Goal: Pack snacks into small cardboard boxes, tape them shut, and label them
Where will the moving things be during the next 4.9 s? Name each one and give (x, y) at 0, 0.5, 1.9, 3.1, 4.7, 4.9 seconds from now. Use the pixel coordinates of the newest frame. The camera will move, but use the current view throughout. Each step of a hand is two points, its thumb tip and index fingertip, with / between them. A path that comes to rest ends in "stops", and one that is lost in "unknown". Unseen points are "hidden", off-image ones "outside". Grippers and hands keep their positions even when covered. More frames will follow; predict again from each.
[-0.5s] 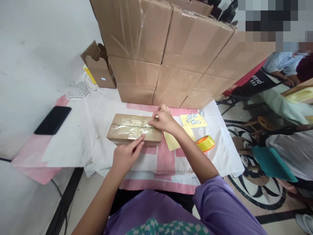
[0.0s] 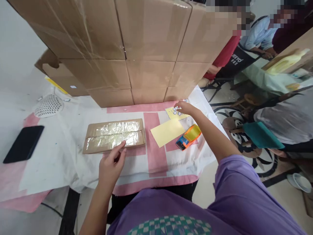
small cardboard box: (114, 136) (115, 135) (118, 135) (203, 91) stops
small cardboard box: (61, 75) (61, 75) (61, 75) (60, 73) (120, 127) (120, 127)
yellow snack box: (57, 86) (57, 86) (57, 86) (57, 86) (48, 74) (15, 69)
left hand: (125, 150)/(124, 142) (125, 151)/(123, 142) (110, 132)/(99, 125) (78, 92)/(63, 78) (44, 69)/(38, 70) (7, 82)/outside
right hand: (178, 109)/(175, 108) (177, 110)/(177, 111) (138, 151)/(143, 128) (214, 112)/(238, 105) (135, 138)/(141, 115) (134, 139)/(143, 114)

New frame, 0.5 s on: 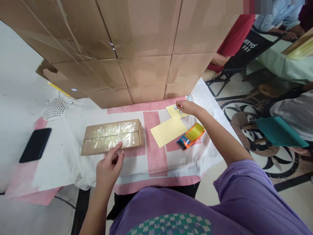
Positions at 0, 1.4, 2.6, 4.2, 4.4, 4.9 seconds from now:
small cardboard box: (112, 136) (116, 136) (208, 85) stops
small cardboard box: (61, 80) (61, 80) (58, 77) (119, 128) (118, 128) (115, 126)
yellow snack box: (59, 89) (59, 89) (59, 89) (49, 79) (15, 77) (111, 120)
left hand: (122, 153)/(120, 144) (106, 134)/(96, 127) (75, 95)/(61, 82) (44, 75)/(40, 76) (7, 91)/outside (90, 129)/(90, 116)
right hand: (178, 108)/(177, 110) (137, 152)/(141, 129) (220, 109)/(247, 100) (133, 139)/(139, 115) (132, 140)/(141, 114) (133, 142)/(139, 115)

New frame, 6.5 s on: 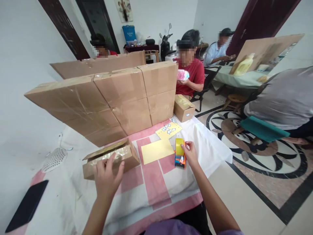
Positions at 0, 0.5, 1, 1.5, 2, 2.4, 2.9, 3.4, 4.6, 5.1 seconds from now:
orange and blue tape dispenser: (180, 153) (171, 157) (172, 154) (177, 159) (178, 150) stops
strip of clear tape: hidden hidden hidden hidden (108, 170) (115, 172) (100, 170) (110, 156) (122, 150) (122, 150)
small white label sticker: hidden hidden hidden hidden hidden hidden hidden hidden (173, 125) (145, 142)
left hand: (122, 163)/(117, 154) (165, 162)/(166, 167) (166, 168)/(166, 173) (163, 177)/(161, 183) (110, 163)/(111, 160) (117, 170)/(116, 165) (103, 162)/(94, 152) (114, 168)/(113, 158) (119, 165)/(116, 153) (115, 169)/(113, 157)
right hand: (183, 143)/(187, 144) (174, 155)/(170, 156) (175, 151)/(174, 158) (192, 151)/(186, 152) (177, 143)/(176, 143) (145, 160)/(147, 152) (114, 166)/(120, 169) (116, 148)/(116, 132) (174, 129)/(172, 129) (147, 141)/(146, 138)

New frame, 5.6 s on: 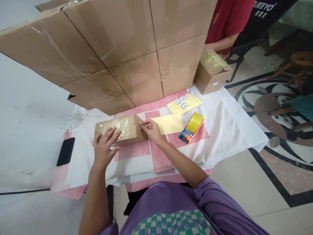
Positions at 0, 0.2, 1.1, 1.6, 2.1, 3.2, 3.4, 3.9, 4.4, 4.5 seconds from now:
small cardboard box: (119, 131) (120, 131) (234, 99) (219, 83) stops
small cardboard box: (78, 101) (78, 101) (78, 101) (78, 101) (78, 96) (81, 155) (99, 150) (114, 139) (109, 136) (107, 135)
green and white carton: hidden hidden hidden hidden hidden (44, 105) (44, 105) (71, 99) outside outside
left hand: (121, 146)/(120, 130) (121, 146)/(120, 130) (102, 153)/(106, 141) (112, 148)/(113, 138) (82, 92)/(71, 91) (46, 175)/(40, 180) (78, 167)/(76, 170) (84, 100)/(75, 100) (23, 120)/(30, 107) (63, 128)/(60, 112)
right hand: (142, 126)/(144, 124) (142, 129)/(141, 128) (228, 122)/(296, 109) (212, 105)/(251, 94) (227, 143)/(251, 136) (111, 156)/(107, 122) (120, 151)/(116, 122) (128, 146)/(132, 120) (127, 143)/(130, 119) (127, 143)/(129, 119)

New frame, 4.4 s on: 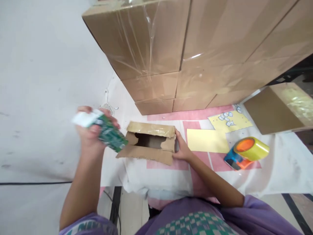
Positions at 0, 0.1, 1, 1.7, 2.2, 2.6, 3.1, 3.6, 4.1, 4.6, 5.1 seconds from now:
orange and blue tape dispenser: (246, 153) (246, 153) (246, 153) (246, 153) (246, 153) (246, 153) (241, 156) (234, 163) (277, 191) (236, 155) (238, 154)
small cardboard box: (149, 142) (148, 141) (150, 145) (152, 150) (153, 143) (153, 139) stops
green and white carton: (101, 129) (126, 139) (171, 155) (165, 157) (165, 157) hidden hidden hidden hidden hidden hidden
strip of clear tape: hidden hidden hidden hidden hidden hidden hidden hidden hidden (166, 153) (169, 160)
left hand: (96, 120)/(94, 102) (133, 136)/(123, 112) (157, 149)/(158, 137) (133, 168)/(131, 148) unknown
right hand: (167, 154)/(173, 128) (167, 154)/(173, 127) (167, 158)/(169, 131) (179, 154)/(167, 141) (200, 154)/(192, 138) (279, 162)/(277, 163) (240, 154)/(232, 150) (244, 172)/(230, 170) outside/(273, 172) (254, 152)/(244, 148) (181, 167)/(180, 170)

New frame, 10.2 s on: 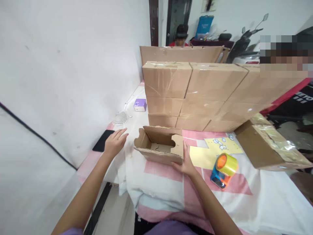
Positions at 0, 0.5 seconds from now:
left hand: (126, 136)/(128, 135) (145, 109)/(137, 103)

